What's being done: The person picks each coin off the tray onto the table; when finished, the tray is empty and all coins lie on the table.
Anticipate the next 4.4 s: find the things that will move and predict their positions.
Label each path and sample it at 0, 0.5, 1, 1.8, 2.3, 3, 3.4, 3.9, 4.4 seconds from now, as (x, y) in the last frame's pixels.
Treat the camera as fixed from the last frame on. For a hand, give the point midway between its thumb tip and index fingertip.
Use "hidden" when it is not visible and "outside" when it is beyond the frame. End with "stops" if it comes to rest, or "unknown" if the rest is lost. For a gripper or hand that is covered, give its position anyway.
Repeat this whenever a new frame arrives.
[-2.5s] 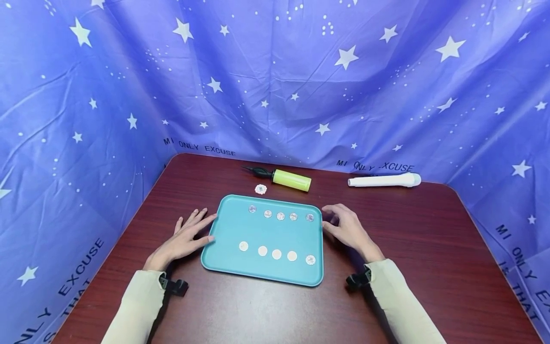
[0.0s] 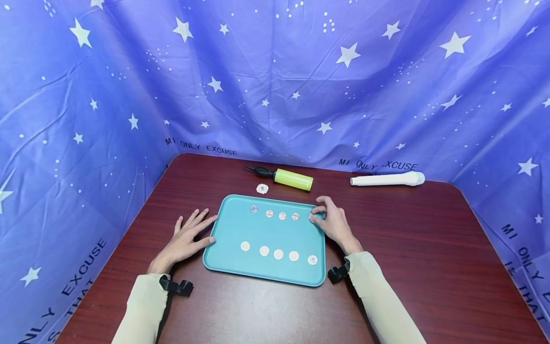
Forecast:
silver coin: (311, 218) (312, 218) (297, 213) (297, 213) (297, 214) (299, 216) stops
right hand: (317, 210) (316, 209) (315, 214) (306, 211) (301, 210) (299, 213) (301, 214) stops

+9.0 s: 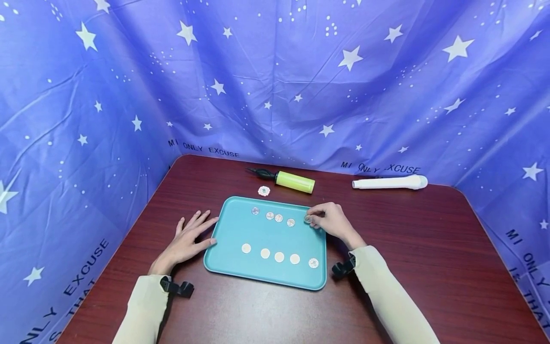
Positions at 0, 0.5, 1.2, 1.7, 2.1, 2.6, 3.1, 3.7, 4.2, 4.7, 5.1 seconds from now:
silver coin: (308, 220) (321, 218) (339, 224) (342, 228) (341, 228) stops
right hand: (312, 217) (325, 215) (346, 222) (348, 226) (348, 226) (345, 225) (345, 224) (345, 216) (324, 213) (304, 217) (296, 221)

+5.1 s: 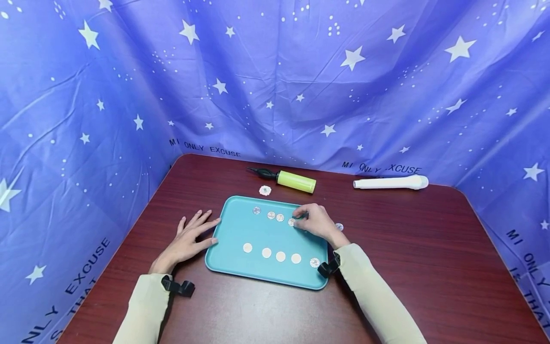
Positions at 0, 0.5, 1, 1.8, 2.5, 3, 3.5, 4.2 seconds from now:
silver coin: (292, 223) (291, 223) (292, 223) (292, 224) (295, 225) (311, 221) (331, 219) (350, 222)
right hand: (297, 221) (293, 221) (293, 222) (293, 223) (301, 223) (316, 220) (338, 218) (357, 222)

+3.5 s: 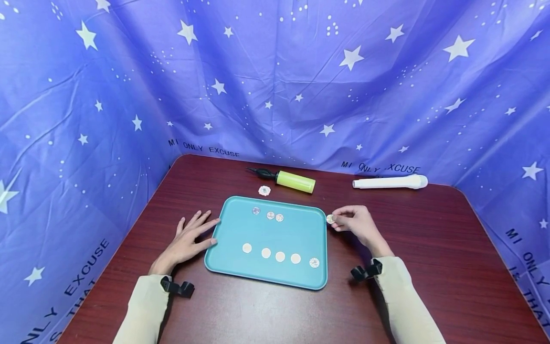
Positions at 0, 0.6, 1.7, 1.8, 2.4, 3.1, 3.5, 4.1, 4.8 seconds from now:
silver coin: (331, 219) (349, 221) (352, 228) stops
right hand: (338, 218) (356, 221) (360, 227) (359, 227) (359, 227) (357, 217) (335, 207) (311, 208) (289, 214)

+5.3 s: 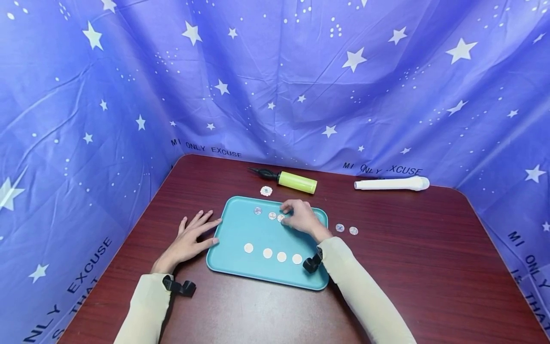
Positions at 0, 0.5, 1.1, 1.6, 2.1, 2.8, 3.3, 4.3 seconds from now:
silver coin: (281, 218) (281, 218) (281, 219) (281, 219) (282, 220) (289, 220) (298, 220) (327, 220)
right hand: (284, 216) (282, 215) (283, 215) (283, 216) (284, 220) (292, 218) (302, 218) (333, 217)

